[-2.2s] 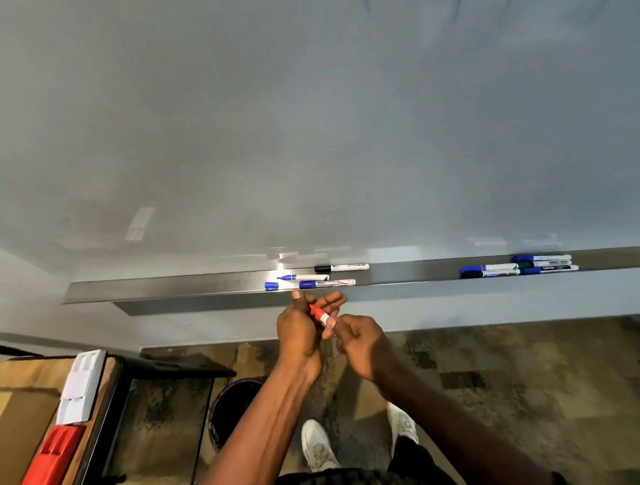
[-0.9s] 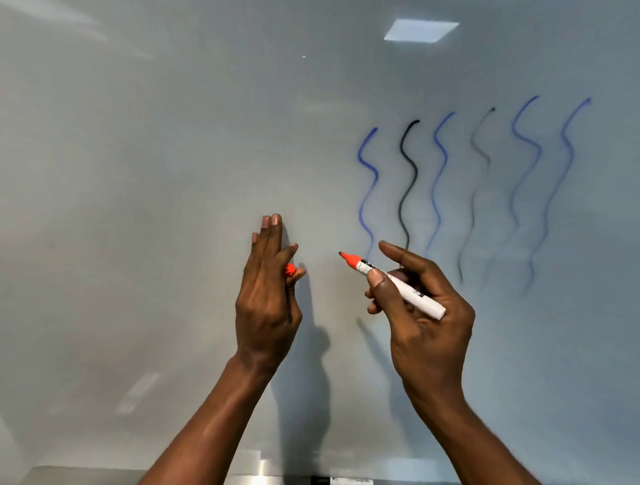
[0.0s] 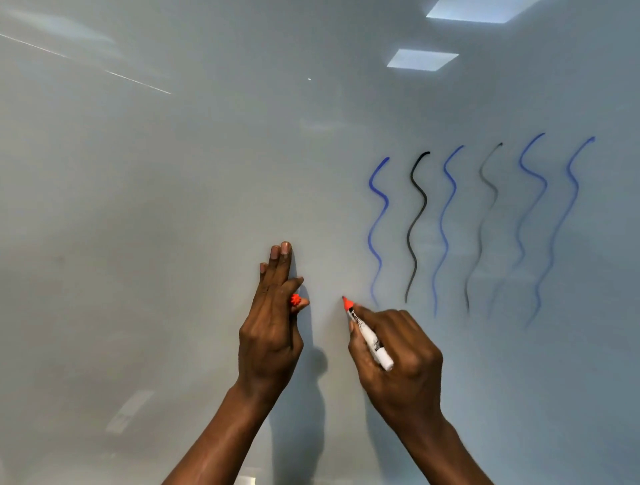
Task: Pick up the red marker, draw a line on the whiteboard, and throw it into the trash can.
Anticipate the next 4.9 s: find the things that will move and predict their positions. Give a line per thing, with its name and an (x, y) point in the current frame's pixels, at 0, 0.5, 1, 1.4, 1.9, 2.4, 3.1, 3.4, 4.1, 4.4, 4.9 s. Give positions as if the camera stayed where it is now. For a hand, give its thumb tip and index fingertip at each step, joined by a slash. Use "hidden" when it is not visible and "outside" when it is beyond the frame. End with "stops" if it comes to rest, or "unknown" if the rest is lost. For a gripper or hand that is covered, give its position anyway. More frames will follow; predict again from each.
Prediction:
red marker: (368, 334) (385, 389) (348, 442) (319, 471) outside outside outside outside outside stops
left hand: (295, 294)/(296, 274) (282, 361)/(303, 353) (298, 421)/(334, 418) (329, 454)/(356, 454) outside outside outside outside outside outside outside
right hand: (363, 324)/(363, 311) (380, 396)/(372, 382) (358, 455)/(352, 442) (358, 484)/(356, 477) outside outside outside outside outside outside outside

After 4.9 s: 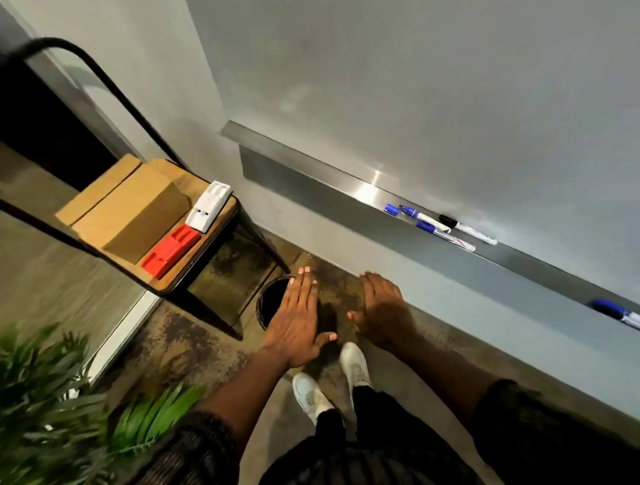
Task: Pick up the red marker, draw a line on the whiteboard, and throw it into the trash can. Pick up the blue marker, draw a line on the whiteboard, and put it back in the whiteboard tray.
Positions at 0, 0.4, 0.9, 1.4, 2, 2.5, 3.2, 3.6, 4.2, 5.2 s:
blue marker with red print: (445, 236) (445, 236) (445, 236) (445, 236) (459, 241) (448, 251) (449, 254) (494, 286) outside hidden
left hand: (343, 328)/(316, 277) (405, 318)/(392, 262) (437, 280)/(426, 225) (429, 276)/(418, 220) (417, 276)/(417, 221) (442, 224)/(443, 219) (444, 228)/(456, 245) (393, 186)/(413, 195) (554, 126)/(567, 106) outside
right hand: (353, 326)/(368, 289) (419, 302)/(442, 276) (461, 279)/(479, 254) (452, 261)/(460, 243) (471, 258)/(473, 249) (457, 276)/(454, 265) (455, 254)/(443, 269) (503, 287)/(487, 296) outside unknown

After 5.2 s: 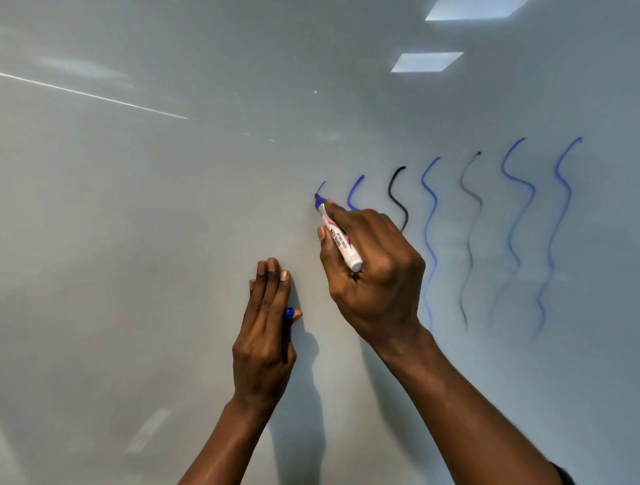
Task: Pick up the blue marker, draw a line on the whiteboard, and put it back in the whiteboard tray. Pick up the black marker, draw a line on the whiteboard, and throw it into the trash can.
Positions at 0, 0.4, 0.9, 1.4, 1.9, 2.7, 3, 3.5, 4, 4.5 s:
blue marker with red print: (339, 234) (363, 354) (424, 457) outside outside outside outside outside outside outside
left hand: (286, 308)/(278, 276) (288, 309)/(277, 279) (312, 381)/(318, 355) (346, 443)/(383, 457) (373, 481)/outside outside outside outside outside outside
right hand: (335, 233)/(341, 211) (358, 354)/(358, 335) (413, 449)/(408, 431) outside outside outside outside outside outside outside

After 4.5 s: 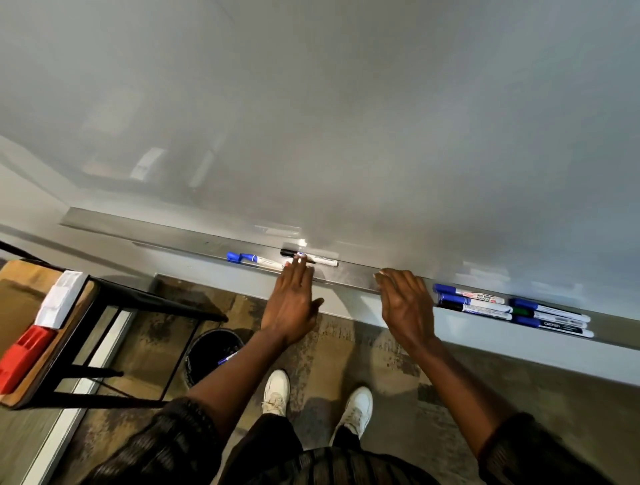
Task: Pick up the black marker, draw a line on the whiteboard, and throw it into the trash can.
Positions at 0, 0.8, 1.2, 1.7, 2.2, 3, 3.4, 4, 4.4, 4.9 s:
black marker: (309, 257) (304, 262) (306, 262) (272, 292) (251, 294) (333, 282) (161, 11) hidden outside (162, 102)
left hand: (324, 298)/(312, 261) (291, 312)/(266, 263) (288, 311)/(267, 263) (257, 256)/(275, 262) (248, 260)/(266, 279) (216, 210)/(223, 178) outside outside outside (8, 2)/outside
right hand: (389, 290)/(384, 274) (326, 271)/(328, 265) (325, 276)/(321, 269) (282, 305)/(277, 297) (260, 294)/(245, 306) (325, 281)/(327, 273) outside unknown

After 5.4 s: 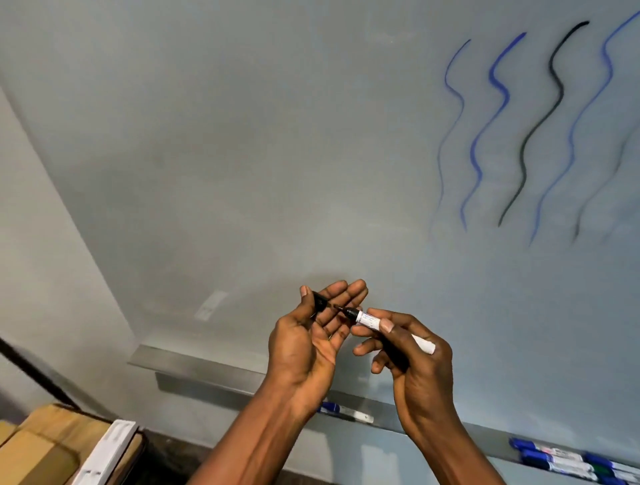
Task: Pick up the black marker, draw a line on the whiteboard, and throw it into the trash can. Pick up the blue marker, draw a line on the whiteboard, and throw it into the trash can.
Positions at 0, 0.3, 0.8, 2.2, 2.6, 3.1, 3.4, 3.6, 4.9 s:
black marker: (386, 329) (364, 341) (321, 401) outside outside outside stops
left hand: (308, 287)/(345, 288) (293, 319)/(329, 317) (295, 409)/(324, 407) outside outside outside outside outside (321, 475)/(305, 416)
right hand: (387, 325)/(370, 316) (357, 350)/(348, 340) (322, 438)/(322, 431) outside outside outside outside outside (348, 470)/(370, 428)

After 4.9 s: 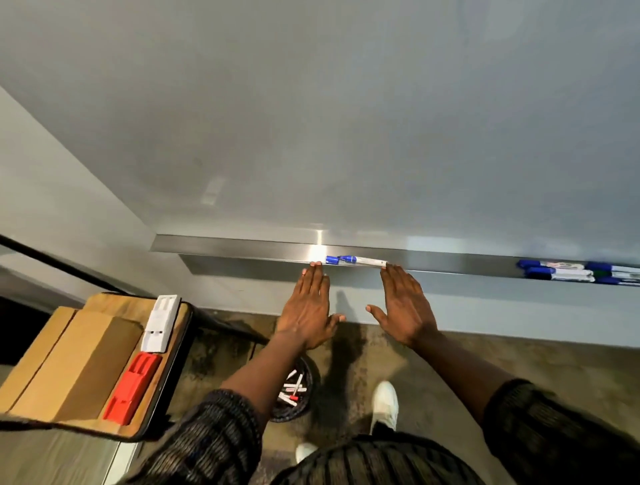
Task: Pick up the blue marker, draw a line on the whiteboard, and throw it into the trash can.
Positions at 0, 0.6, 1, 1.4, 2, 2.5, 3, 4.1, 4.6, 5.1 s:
blue marker with white barrel: (362, 261) (362, 261) (357, 262) (380, 261) (403, 192) outside outside outside outside (434, 75)
blue marker cap: (332, 260) (332, 260) (335, 263) (335, 263) (355, 248) (385, 157) (377, 13) (367, 30) (363, 36) (358, 42)
left hand: (345, 308)/(324, 268) (344, 275)/(333, 251) (334, 273)/(333, 259) (326, 271)/(330, 265) (341, 266)/(356, 252) (378, 164)/(388, 135) (359, 16)/outside (342, 47)/outside (339, 49)/outside (346, 51)/(350, 7)
right hand: (369, 302)/(386, 269) (371, 283)/(374, 260) (376, 281)/(374, 265) (386, 271)/(388, 264) (403, 200)/(410, 186) outside outside outside outside (422, 69)/(427, 55)

